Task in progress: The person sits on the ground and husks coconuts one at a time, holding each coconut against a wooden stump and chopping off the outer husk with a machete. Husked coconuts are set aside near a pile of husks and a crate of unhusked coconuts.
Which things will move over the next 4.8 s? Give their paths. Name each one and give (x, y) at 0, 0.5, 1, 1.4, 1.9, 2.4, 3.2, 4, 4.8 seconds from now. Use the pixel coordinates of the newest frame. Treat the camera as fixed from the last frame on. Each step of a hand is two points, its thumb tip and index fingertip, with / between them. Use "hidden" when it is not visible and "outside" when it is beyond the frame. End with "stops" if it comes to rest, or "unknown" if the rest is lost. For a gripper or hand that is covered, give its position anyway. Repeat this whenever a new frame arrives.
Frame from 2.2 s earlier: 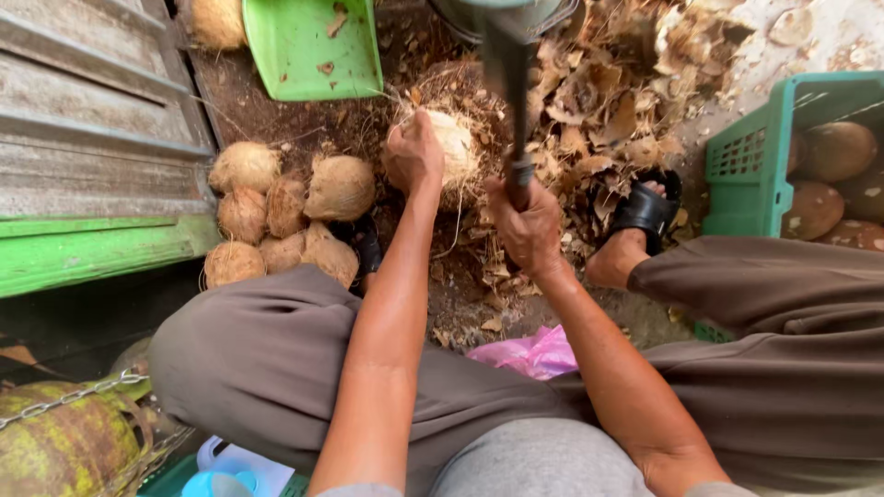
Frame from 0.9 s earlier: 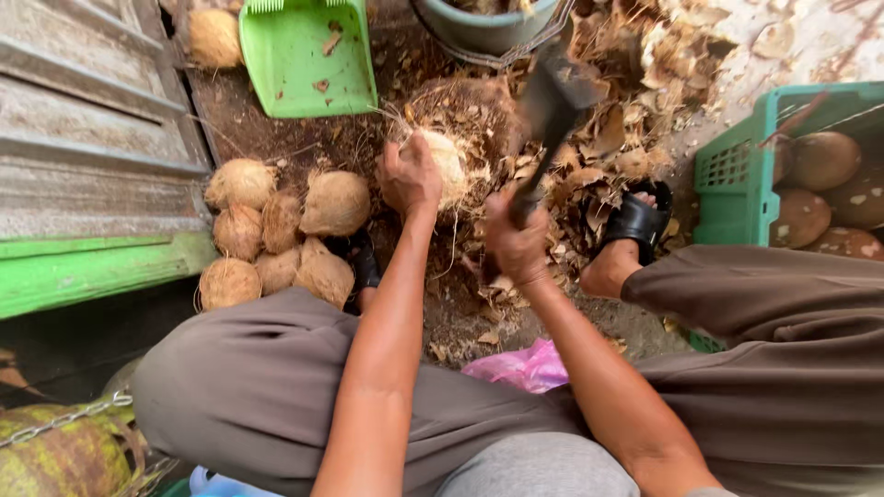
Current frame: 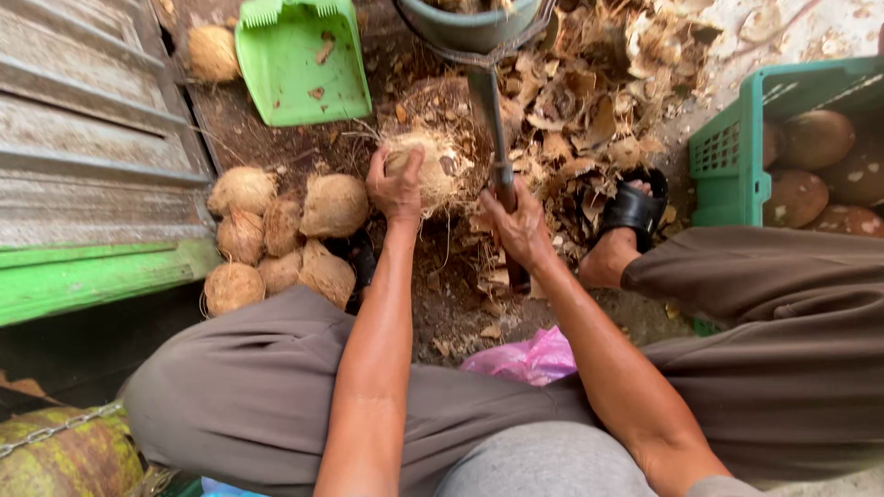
machete with dark handle: (500, 155) (499, 140) (513, 130) (492, 140) (502, 154) (483, 168) (480, 169) (512, 139) (495, 173)
left hand: (419, 145)/(392, 139) (408, 122)/(408, 140) (417, 134)/(410, 141) (416, 131)/(412, 148) (432, 140)/(411, 147) (426, 134)/(425, 130) (434, 138)/(427, 138) (432, 141)/(419, 148) (410, 127)/(413, 139)
right hand: (488, 192)/(499, 199) (489, 190)/(500, 204) (491, 186)/(498, 212) (478, 195)/(476, 205) (486, 194)/(499, 202) (473, 205)/(489, 223) (475, 204)/(496, 223) (489, 187)/(502, 207) (487, 205)/(494, 211)

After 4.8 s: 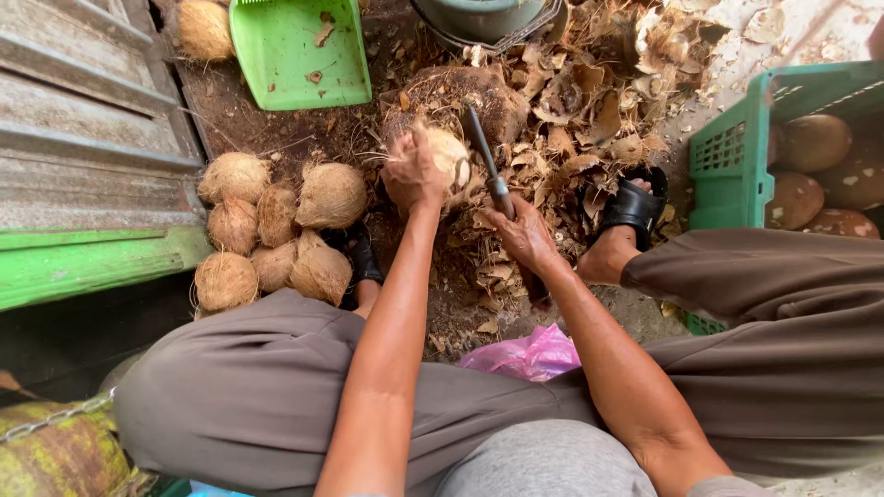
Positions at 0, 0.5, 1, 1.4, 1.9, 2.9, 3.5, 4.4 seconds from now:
pale fibrous coconut: (430, 166) (412, 157) (423, 169) (419, 169) (427, 166) (430, 165) (432, 175) (414, 154)
machete with dark handle: (495, 174) (478, 177) (482, 163) (484, 159) (482, 176) (550, 144) (483, 176) (533, 102)
left hand: (408, 125)/(410, 137) (405, 119)/(405, 136) (403, 132)/(410, 147) (407, 140)/(412, 151) (416, 150)/(415, 153) (406, 134)/(416, 147) (418, 135)/(418, 146) (399, 118)/(404, 134)
right hand: (486, 207)/(492, 213) (465, 210)/(484, 233) (471, 202)/(487, 226) (472, 200)/(487, 224) (470, 219)/(487, 229) (497, 191)/(508, 216) (472, 209)/(491, 232) (498, 167)/(500, 180)

